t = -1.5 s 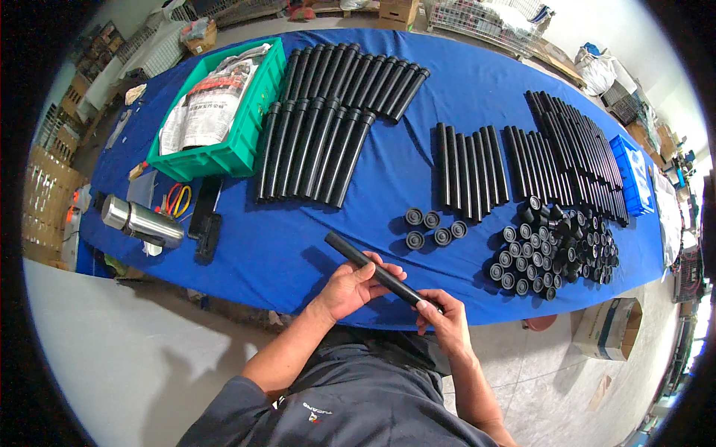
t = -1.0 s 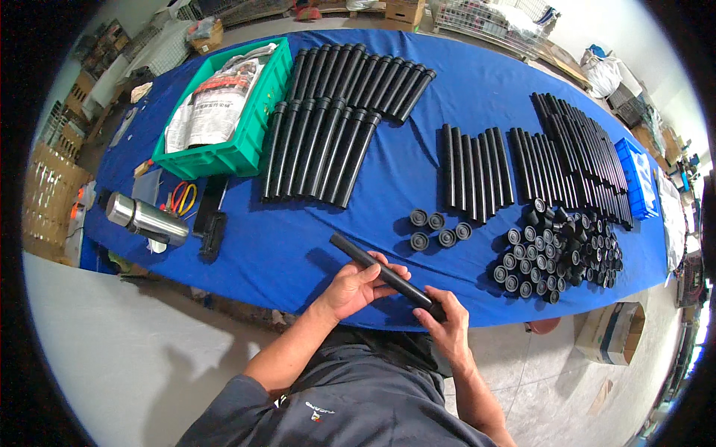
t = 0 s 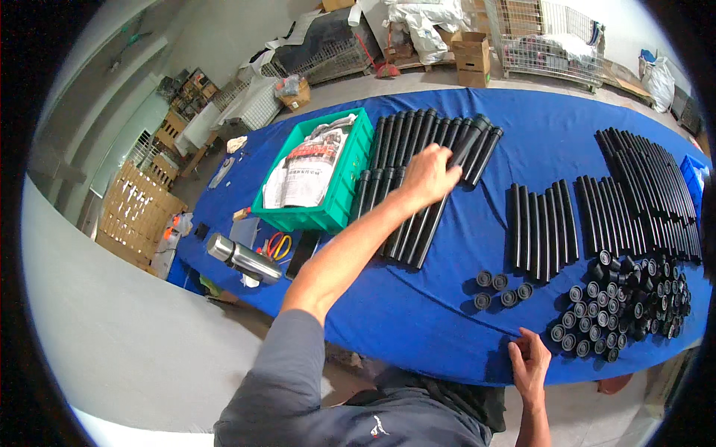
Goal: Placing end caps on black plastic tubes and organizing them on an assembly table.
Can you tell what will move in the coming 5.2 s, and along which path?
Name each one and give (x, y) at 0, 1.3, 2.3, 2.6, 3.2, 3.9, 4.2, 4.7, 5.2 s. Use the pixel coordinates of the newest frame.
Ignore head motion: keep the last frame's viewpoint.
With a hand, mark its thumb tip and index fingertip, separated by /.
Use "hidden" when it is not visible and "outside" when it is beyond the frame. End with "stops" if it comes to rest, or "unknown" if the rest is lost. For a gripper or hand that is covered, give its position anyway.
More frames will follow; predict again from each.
black tube with end cap: (462, 152) (422, 138) (434, 136) stops
black plastic tube: (516, 227) (516, 227) (503, 223) (493, 204) (446, 335) (434, 325) (424, 323) stops
black round end cap: (525, 291) (525, 291) (525, 291) (525, 291) (525, 291) (525, 291) (525, 290) (525, 290) (528, 316)
left hand: (457, 168)/(447, 158) (445, 138)/(437, 123) (508, 227)/(494, 208) (497, 199)/(484, 182) (426, 343)/(433, 326) (433, 324)/(454, 320) (424, 322)/(442, 314) (426, 323)/(446, 316) (431, 324)/(449, 317)
right hand: (512, 345)/(521, 331) (511, 351)/(515, 344) (513, 339)/(517, 333) (513, 339)/(517, 333) (479, 355)/(490, 329) (469, 339)/(476, 331) (527, 299)/(520, 277) (529, 300)/(531, 273) (526, 325)/(537, 300)

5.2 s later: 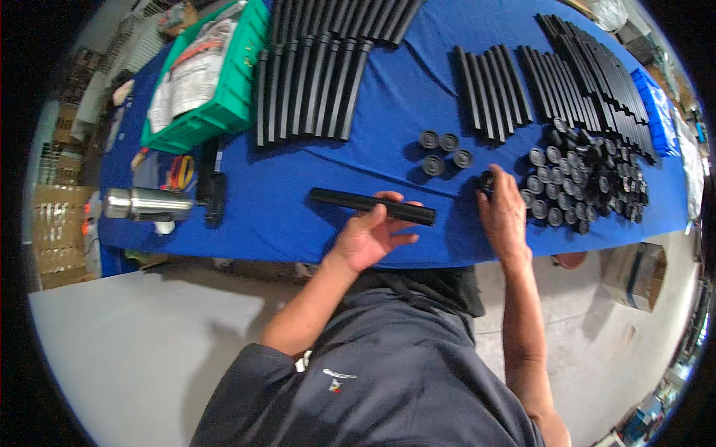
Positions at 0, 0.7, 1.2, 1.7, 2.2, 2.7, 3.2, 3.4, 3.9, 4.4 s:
black plastic tube: (373, 206) (370, 193) (369, 187) (403, 193) (362, 233) (362, 228) (365, 202) (377, 194) (369, 197) (374, 194)
left hand: (375, 205)/(395, 192) (357, 187)/(384, 179) (355, 179)/(383, 175) (380, 186)/(409, 181) (349, 244)/(365, 233) (356, 238)/(375, 225) (363, 201)/(388, 187) (378, 192)/(403, 179) stops
right hand: (484, 193)/(493, 164) (424, 282)/(425, 275) (429, 222)/(426, 198) (423, 250)/(423, 240) unknown

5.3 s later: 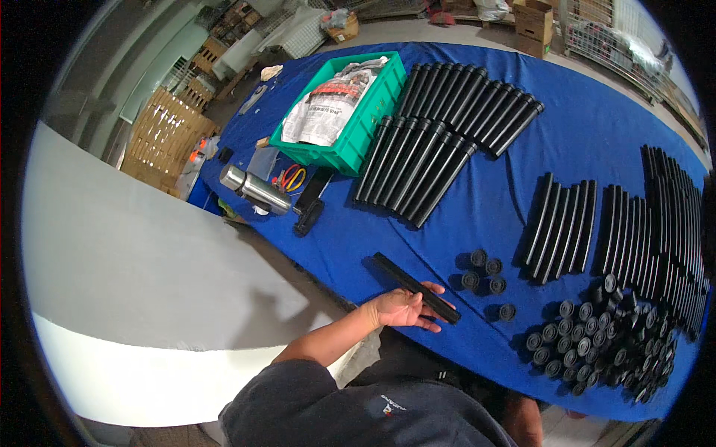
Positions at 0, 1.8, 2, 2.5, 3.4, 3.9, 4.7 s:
black plastic tube: (416, 287) (402, 279) (408, 282) (432, 320) (458, 333) (439, 322) (443, 343)
left hand: (418, 294)/(441, 288) (404, 278)/(428, 271) (406, 276)/(430, 273) (412, 303)/(447, 312) (442, 348)/(454, 329) (432, 322)/(447, 310) (424, 346)/(443, 326)
right hand: (449, 302)/(446, 287) (456, 373)/(465, 360) (466, 393)/(478, 376) (480, 365)/(483, 339) (460, 356)/(471, 333) (498, 420)/(512, 409) (452, 358)/(460, 331)

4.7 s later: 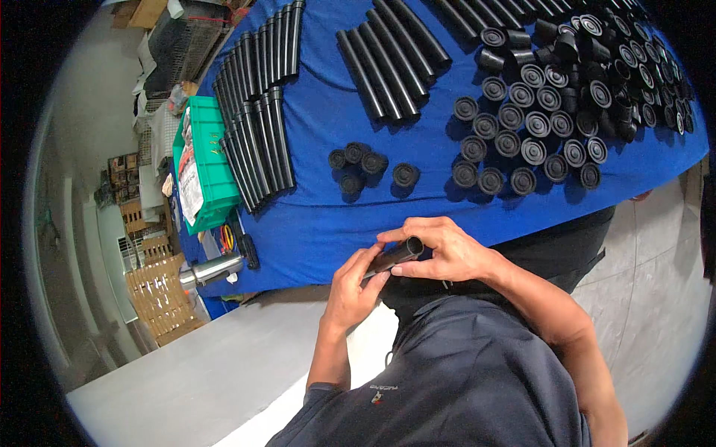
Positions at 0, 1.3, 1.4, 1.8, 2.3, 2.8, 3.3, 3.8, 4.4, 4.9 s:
black plastic tube: (387, 259) (381, 240) (380, 242) (384, 252) (366, 251) (380, 253) (369, 248) (348, 242) (345, 234) (356, 232)
black round end cap: (405, 175) (405, 175) (405, 175) (405, 175) (405, 175) (405, 175) (405, 175) (426, 171) (433, 175) (429, 204)
left hand: (385, 273)/(381, 243) (379, 254)/(357, 226) (379, 250)/(370, 225) (385, 261)/(380, 238) (350, 251)/(361, 235) (369, 256)/(384, 239) (374, 252)/(381, 228) (370, 241)/(367, 219) (369, 230)/(366, 207) (379, 230)/(373, 210)
right hand: (398, 269)/(385, 238) (402, 257)/(395, 227) (400, 255)/(394, 224) (402, 260)/(397, 231) (404, 267)/(382, 238) (403, 272)/(394, 237) (404, 260)/(396, 223) (432, 182)/(416, 153) (430, 194)/(428, 165) (423, 221)/(418, 192)

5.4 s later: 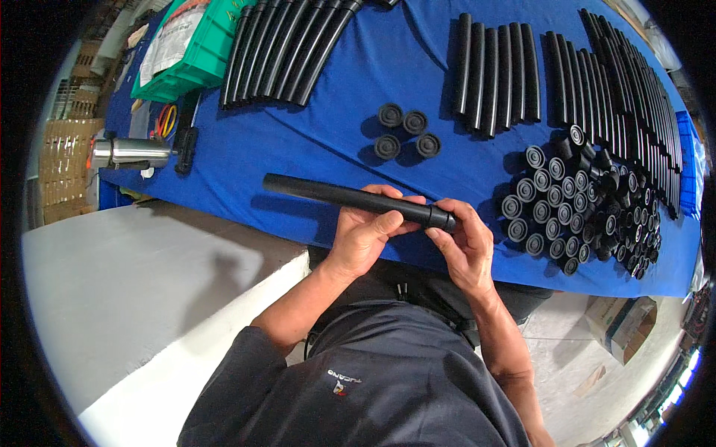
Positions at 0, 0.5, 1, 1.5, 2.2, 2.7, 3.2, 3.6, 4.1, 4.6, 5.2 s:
black plastic tube: (355, 199) (359, 192) (364, 202) (360, 204) (365, 200) (363, 201) (365, 200) (363, 198) (364, 195) (373, 199) (373, 198)
black round end cap: (444, 220) (445, 216) (442, 230) (429, 237) hidden hidden hidden hidden hidden (438, 238) (438, 240)
left hand: (396, 216)/(398, 191) (394, 209)/(397, 185) (356, 204)/(364, 184) (346, 207)/(355, 187) (349, 195)/(355, 177) (343, 195)/(350, 179) (350, 195)/(359, 175) (342, 193)/(354, 176) (344, 189)/(355, 173) (353, 194)/(363, 178) (353, 190)/(365, 175)
right hand: (428, 231)/(439, 206) (427, 227)/(438, 201) (422, 235)/(431, 212) (410, 240)/(424, 218) (406, 245)/(419, 219) (400, 243)/(410, 219) (403, 248)/(412, 226) (400, 247)/(409, 222) (404, 235)/(413, 205) (410, 240)/(418, 218) (413, 241)/(423, 215)

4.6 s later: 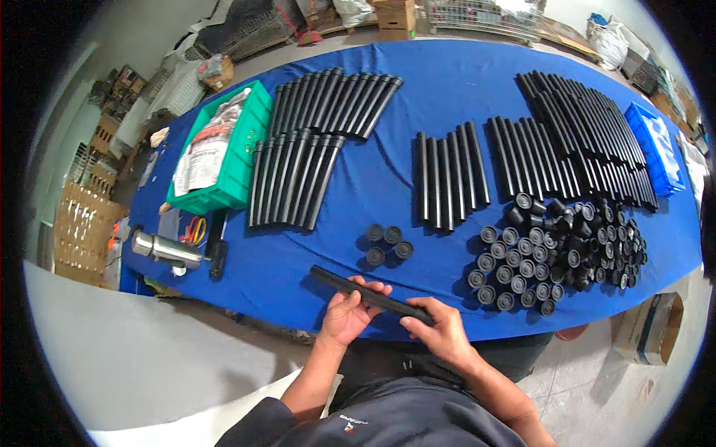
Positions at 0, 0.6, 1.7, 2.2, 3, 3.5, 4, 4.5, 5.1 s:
right hand: (404, 322)/(409, 305) (405, 322)/(410, 301) (406, 321)/(408, 306) (410, 328)/(411, 314) (406, 319)/(410, 299) (399, 323)/(405, 301) (399, 317)/(408, 290) (400, 321)/(402, 305) (403, 314)/(406, 298)

